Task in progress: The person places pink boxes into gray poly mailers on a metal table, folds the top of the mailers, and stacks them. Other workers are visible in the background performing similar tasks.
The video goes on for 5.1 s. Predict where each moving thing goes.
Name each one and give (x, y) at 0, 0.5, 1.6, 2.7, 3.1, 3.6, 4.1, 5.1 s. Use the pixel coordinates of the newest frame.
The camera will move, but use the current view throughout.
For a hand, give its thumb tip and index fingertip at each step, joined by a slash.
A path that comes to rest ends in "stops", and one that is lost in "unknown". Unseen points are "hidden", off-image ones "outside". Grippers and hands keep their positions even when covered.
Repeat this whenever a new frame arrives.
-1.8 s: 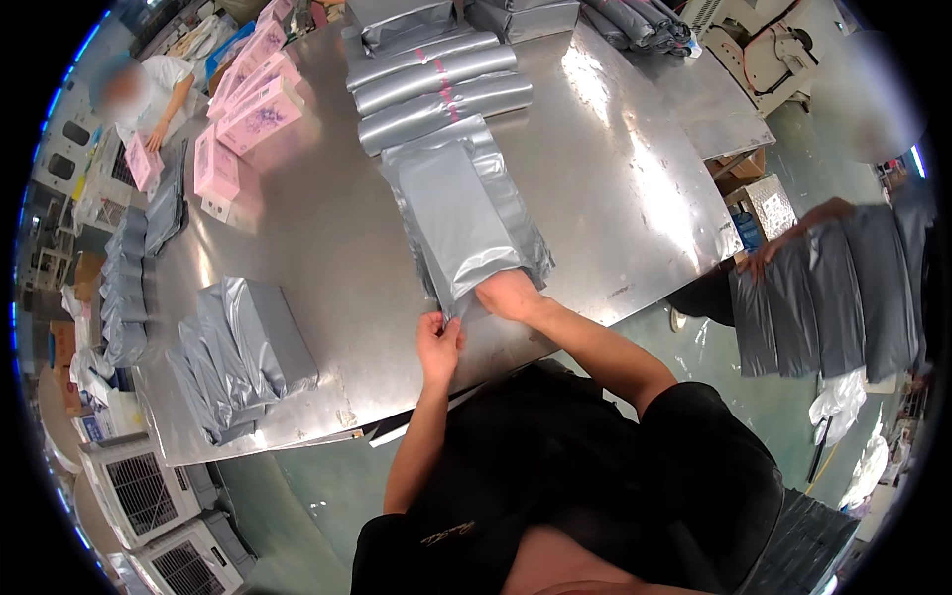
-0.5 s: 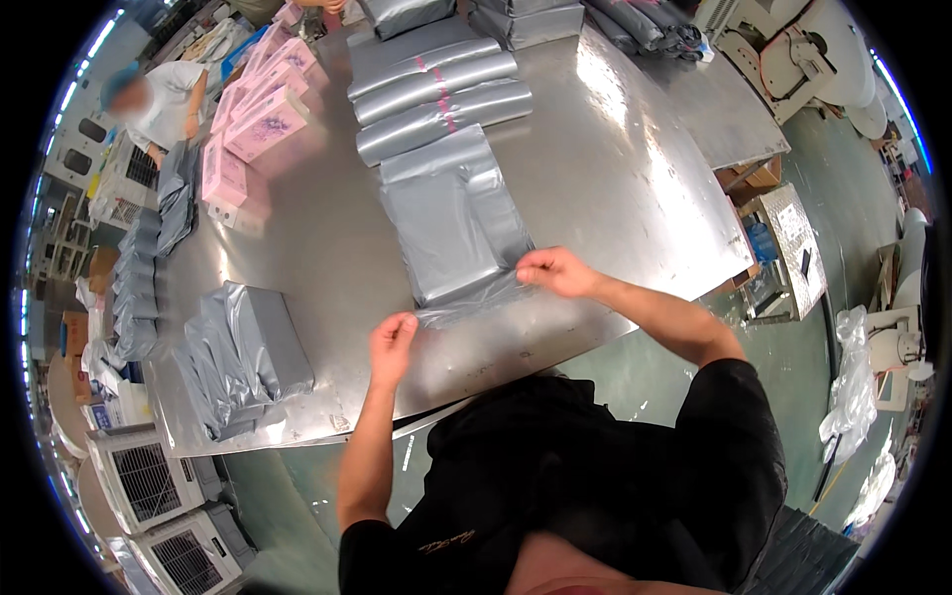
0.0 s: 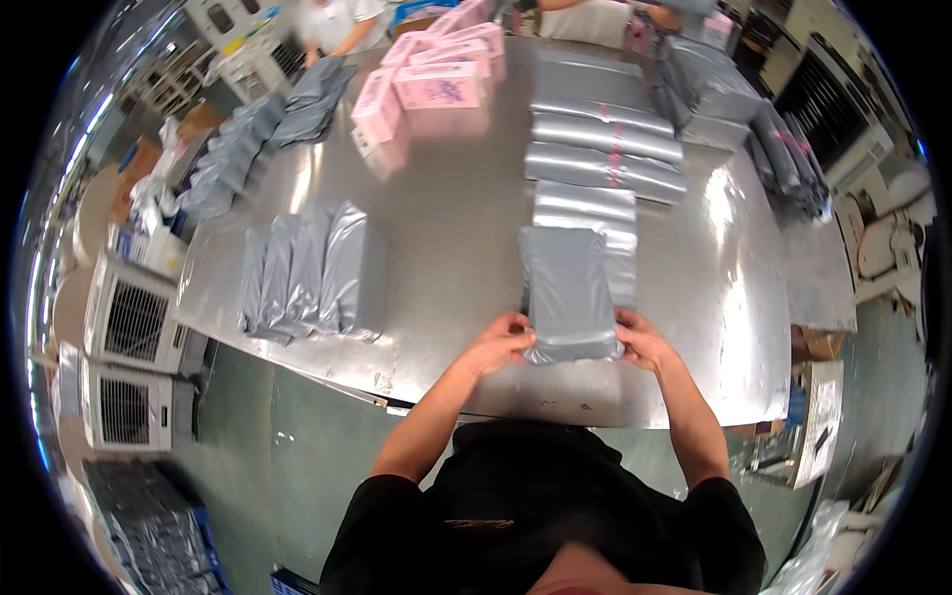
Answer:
gray poly mailer: (568, 293) (455, 281) (330, 299) stops
pink floral box: (376, 104) (376, 104) (349, 155) (571, 373) (569, 367) (574, 363) (574, 363) hidden
gray poly mailer: (592, 216) (592, 216) (592, 216) (592, 216) (590, 248) (586, 246) (591, 244) (588, 272)
left hand: (534, 334)/(530, 322) (387, 341)/(378, 320) (323, 306)/(276, 263) (530, 307)/(536, 296) (535, 296)/(534, 292) (531, 289)/(528, 285) (541, 311)/(531, 294) (526, 364)/(528, 358)
right hand: (611, 328)/(601, 317) (450, 323)/(471, 286) (386, 145)/(392, 150) (580, 390)/(599, 353) (613, 334)/(621, 313) (609, 310)/(611, 302) (604, 325)/(611, 319) (535, 366)/(537, 359)

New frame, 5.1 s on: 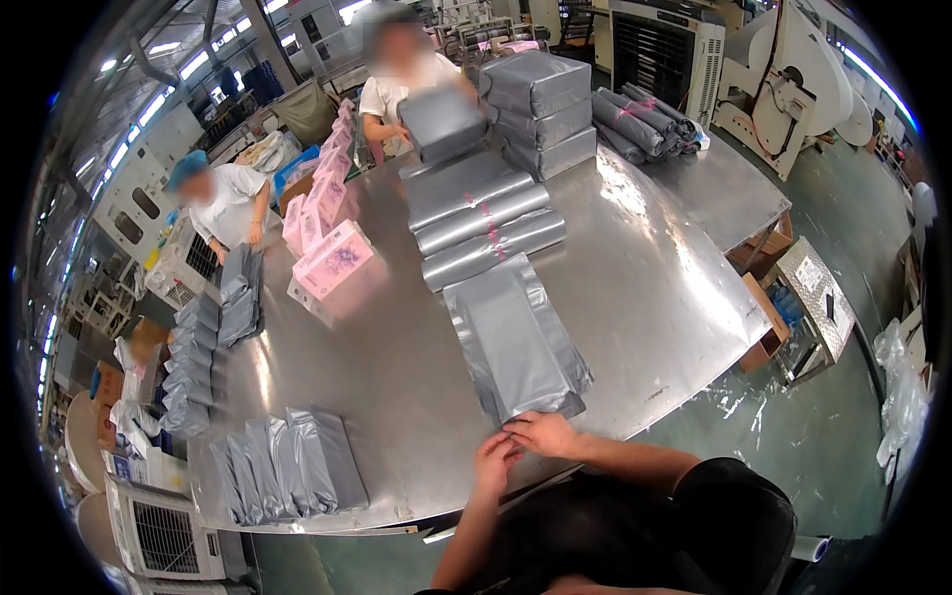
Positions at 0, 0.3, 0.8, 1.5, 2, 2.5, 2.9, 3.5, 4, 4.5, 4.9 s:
gray poly mailer: (515, 342) (519, 356) (515, 347) (506, 366) (350, 463) stops
pink floral box: (333, 260) (333, 260) (333, 260) (333, 260) (333, 260) (338, 274) (363, 306) (575, 352) (565, 413) (545, 433) (545, 433)
gray poly mailer: hidden hidden hidden (492, 349) (492, 349) (492, 349) (492, 349) (492, 349) (492, 349) (508, 314) (507, 324)
left hand: (510, 440)/(510, 435) (494, 448)/(495, 441) (501, 435)/(506, 426) (485, 411)/(486, 404) (435, 498)/(448, 490) (444, 489)/(450, 485) (438, 486)/(442, 483) (493, 395)/(492, 383) (500, 400)/(498, 389) (485, 379)/(483, 379) (499, 404)/(490, 392)
right hand: (516, 438)/(514, 432) (633, 487)/(631, 480) (585, 400)/(572, 399) (539, 377)/(537, 366) (366, 441)/(377, 440) (353, 268)/(331, 247) (370, 314)/(367, 280) (617, 347)/(584, 349) (587, 415)/(587, 389) (562, 370)/(559, 352) (565, 381)/(564, 372)

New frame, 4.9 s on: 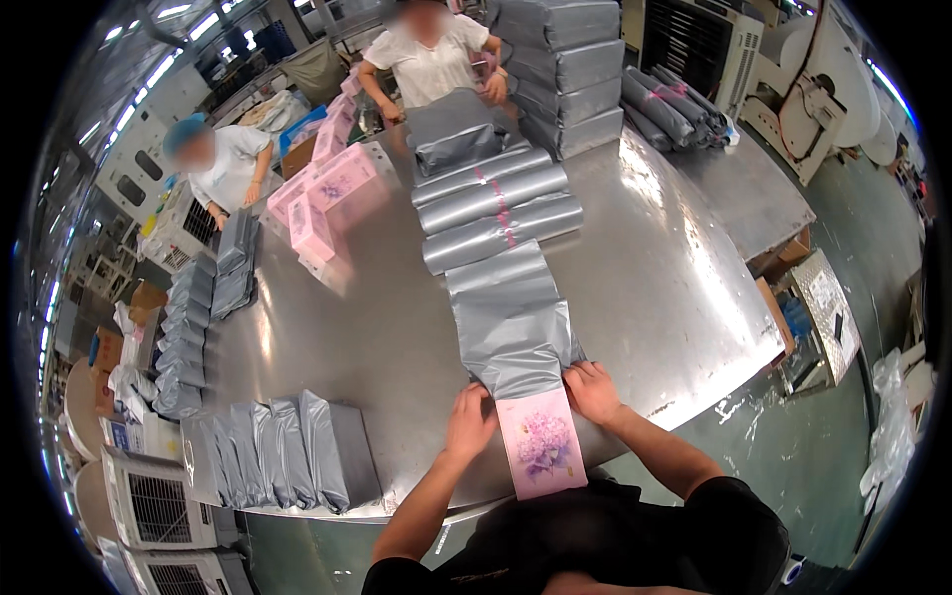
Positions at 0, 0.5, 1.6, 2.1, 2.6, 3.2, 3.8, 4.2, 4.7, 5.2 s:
gray poly mailer: (510, 320) (513, 349) (512, 350) (512, 342) (510, 349) (390, 437) (365, 440) stops
pink floral box: (309, 232) (309, 232) (309, 232) (309, 232) (309, 232) (309, 232) (333, 316) (559, 423) (542, 439) (537, 439)
gray poly mailer: hidden hidden hidden hidden (498, 326) (498, 326) (498, 326) (498, 326) (513, 312) (508, 307)
left hand: (495, 403)/(486, 390) (498, 437)/(495, 433) (482, 443)/(498, 430) (471, 404)/(477, 407) (485, 405)/(482, 405) (414, 490)/(422, 478) (440, 495)/(440, 473) (523, 448)/(515, 424) (488, 387)/(486, 381) (487, 381)/(483, 375)
right hand: (567, 384)/(567, 375) (578, 418)/(579, 413) (623, 420)/(608, 409) (571, 367)/(569, 372) (567, 380)/(558, 373) (360, 356)/(339, 342) (346, 251)/(347, 246) (567, 336)/(564, 335) (565, 343)/(560, 331) (563, 368)/(562, 361)

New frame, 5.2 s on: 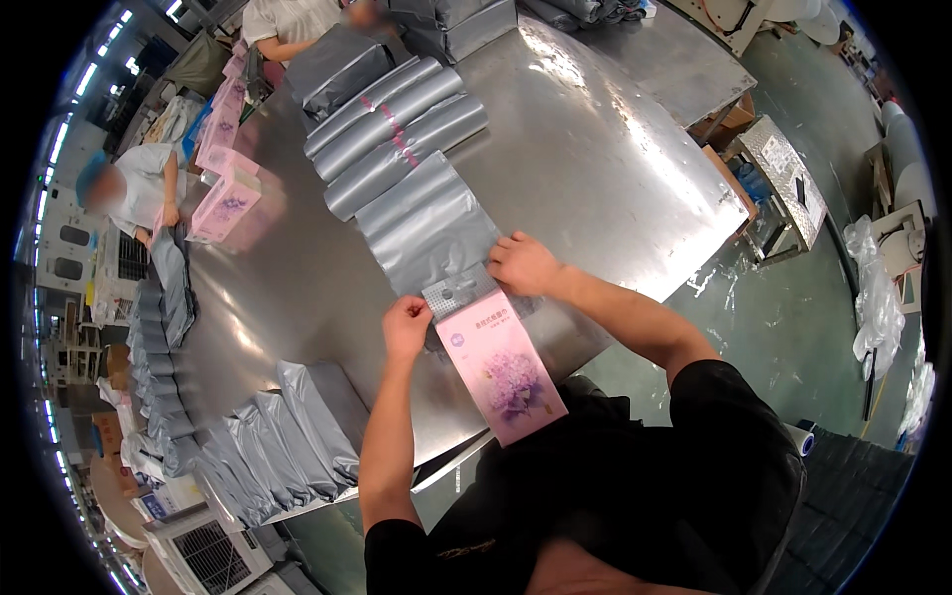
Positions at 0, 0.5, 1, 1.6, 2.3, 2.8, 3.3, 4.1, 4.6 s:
gray poly mailer: (428, 231) (435, 241) (455, 278) (445, 275) (447, 278) (462, 280) (479, 345) (310, 428) (310, 428)
left hand: (430, 314)/(424, 310) (449, 331)/(429, 315) (467, 374)/(461, 368) (465, 374)/(463, 364) (452, 377)/(461, 363) (456, 357)/(457, 355) (520, 404)/(485, 362) (394, 550)/(395, 544) (380, 594)/(384, 591)
right hand: (506, 280)/(503, 273) (512, 296)/(508, 284) (549, 344)/(553, 330) (471, 374)/(465, 366) (556, 319)/(531, 321) (526, 294)/(522, 291) (556, 340)/(513, 316) (344, 382)/(343, 348) outside

